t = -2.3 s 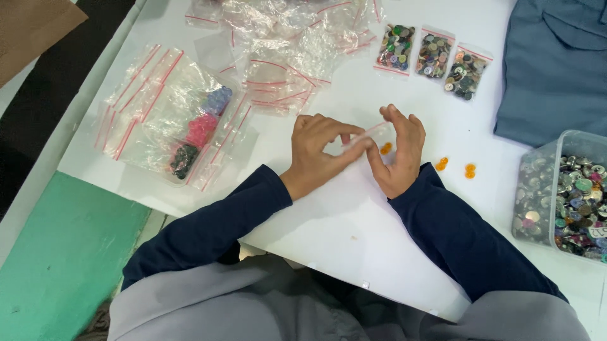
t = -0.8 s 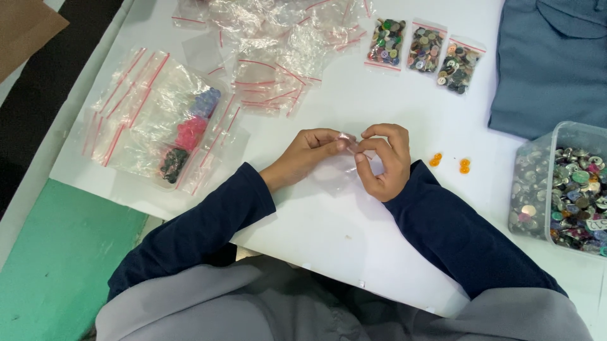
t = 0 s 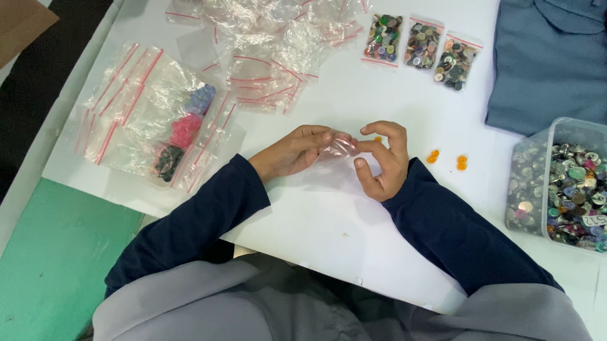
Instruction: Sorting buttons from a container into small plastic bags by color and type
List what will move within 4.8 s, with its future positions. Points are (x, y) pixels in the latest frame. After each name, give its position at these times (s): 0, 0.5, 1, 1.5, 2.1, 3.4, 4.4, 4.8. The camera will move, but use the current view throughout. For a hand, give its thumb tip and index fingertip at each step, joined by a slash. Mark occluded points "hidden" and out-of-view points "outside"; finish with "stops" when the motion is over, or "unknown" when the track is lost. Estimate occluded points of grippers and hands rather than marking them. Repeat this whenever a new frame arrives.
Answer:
small clear zip bag with red seal: (336, 152) (308, 134) (324, 137) (356, 154) (342, 139) (348, 146) (350, 148) (356, 152)
small bunch of orange buttons: hidden (334, 149) (382, 116) (362, 135) (343, 153) hidden hidden hidden
left hand: (335, 133)/(345, 139) (297, 98)/(322, 106) (326, 107)/(342, 117) (358, 132)/(371, 130) (338, 104)/(364, 114) (351, 112)/(374, 124) (354, 114)/(375, 130) (366, 122)/(384, 135)
right hand: (359, 157)/(355, 151) (335, 153)/(333, 145) (381, 123)/(377, 107) (380, 127)/(372, 119) (380, 152)/(376, 141) (401, 149)/(398, 141) (430, 149)/(431, 130) (427, 158)/(425, 152)

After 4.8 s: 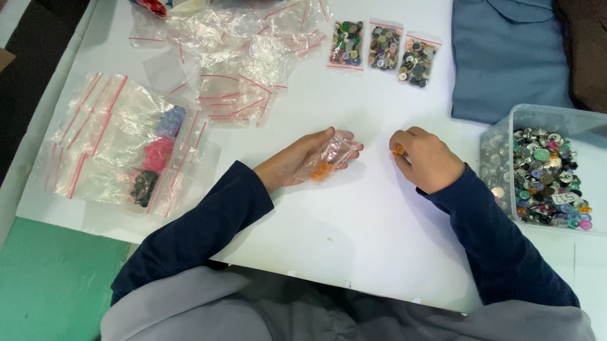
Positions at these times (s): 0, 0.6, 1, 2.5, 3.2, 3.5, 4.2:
small clear zip bag with red seal: (329, 157) (357, 161) (348, 156) (372, 124) (380, 125) stops
left hand: (334, 128)/(354, 138) (364, 136)/(381, 140) (348, 125)/(371, 132) (366, 143)/(366, 136) (362, 141)/(363, 138) (364, 146)/(362, 146) (370, 149)/(367, 145)
right hand: (399, 155)/(396, 149) (406, 143)/(394, 128) (420, 163)/(415, 155) (370, 138)/(371, 133) (376, 133)/(376, 131) stops

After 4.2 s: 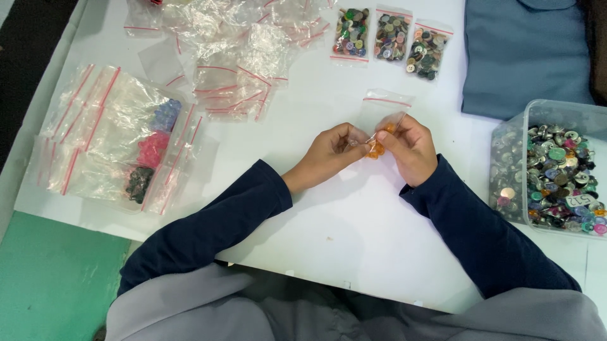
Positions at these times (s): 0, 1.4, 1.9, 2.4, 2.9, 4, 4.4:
small clear zip bag with red seal: (382, 123) (369, 120) (365, 125) (368, 122) (373, 117) stops
left hand: (370, 148)/(367, 144) (364, 147)/(358, 146) (372, 158)/(364, 144) (369, 161)/(361, 139) (366, 149)/(364, 134) stops
right hand: (379, 131)/(380, 129) (375, 141)/(381, 117) (370, 145)/(377, 121) (370, 143)/(372, 123) (374, 139)/(377, 119) (369, 145)/(372, 120) (379, 143)/(380, 124)

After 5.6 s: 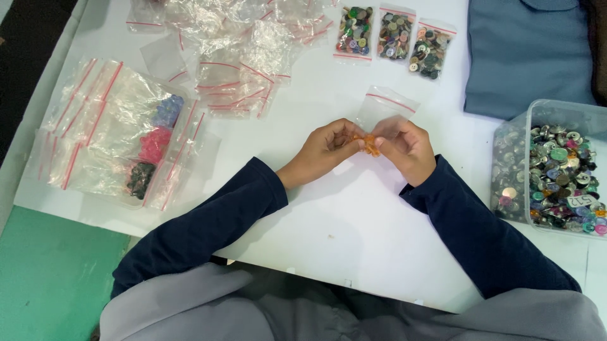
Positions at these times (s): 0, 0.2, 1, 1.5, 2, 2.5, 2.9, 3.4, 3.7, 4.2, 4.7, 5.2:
small clear zip bag with red seal: (381, 120) (381, 121) (378, 124) (380, 131) (378, 118) (362, 130) (364, 129) (367, 136) (368, 137) (363, 130) (362, 131) (369, 125)
left hand: (364, 142)/(366, 135) (370, 156)/(368, 140) (368, 151)/(365, 146) (370, 155)/(365, 149) (366, 148)/(363, 139) (370, 159)/(366, 148) (370, 158)/(363, 148) (374, 156)/(369, 144) (370, 155)/(366, 147) (362, 142)/(363, 141) stops

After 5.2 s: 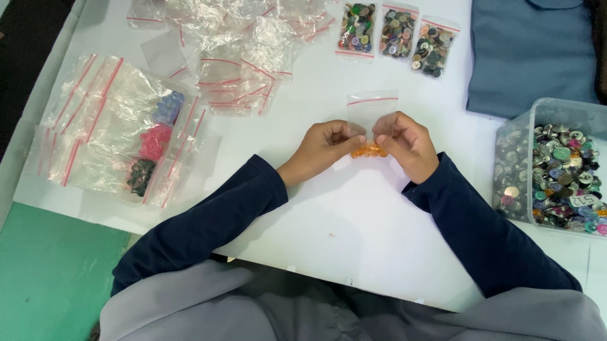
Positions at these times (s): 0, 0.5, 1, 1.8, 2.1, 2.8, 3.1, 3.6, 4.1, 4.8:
small clear zip bag with red seal: (371, 124) (368, 125) (368, 122) (371, 121) (368, 121) (365, 150) (362, 156) (363, 159) (362, 164) (356, 155)
left hand: (363, 138)/(360, 141) (363, 140)/(356, 146) (364, 132)/(363, 139) (363, 137)/(361, 131) (363, 138)/(363, 130) (353, 131)/(356, 138) (354, 132)/(354, 147) (354, 137)/(354, 149) (359, 137)/(358, 146) (348, 129)/(350, 139)
right hand: (377, 137)/(377, 134) (371, 142)/(372, 133) (366, 154)/(371, 128) (365, 151)/(369, 129) (364, 153)/(367, 131) (374, 136)/(365, 145) (376, 129)/(368, 157) (375, 130)/(378, 162) (374, 134)/(370, 159) (377, 133)/(368, 161)

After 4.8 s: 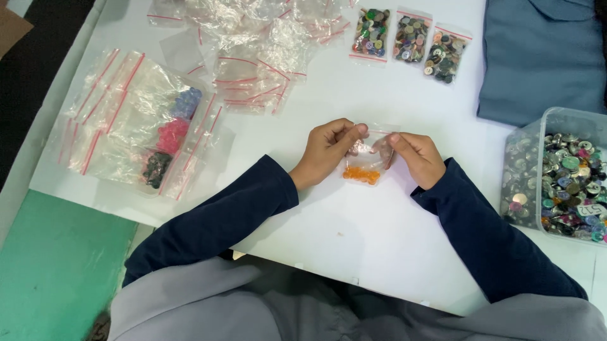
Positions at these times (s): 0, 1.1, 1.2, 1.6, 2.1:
small clear zip bag with red seal: (369, 154) (114, 145) (116, 156) (127, 154) (129, 154)
left hand: (363, 129)/(364, 138) (22, 139)/(18, 141) (27, 145)/outside (144, 187)/(128, 184) (142, 178)/(146, 178)
right hand: (391, 133)/(380, 161) (143, 152)/(140, 138) (139, 157)/(131, 141) (160, 159)/(152, 142) (165, 154)/(152, 142)

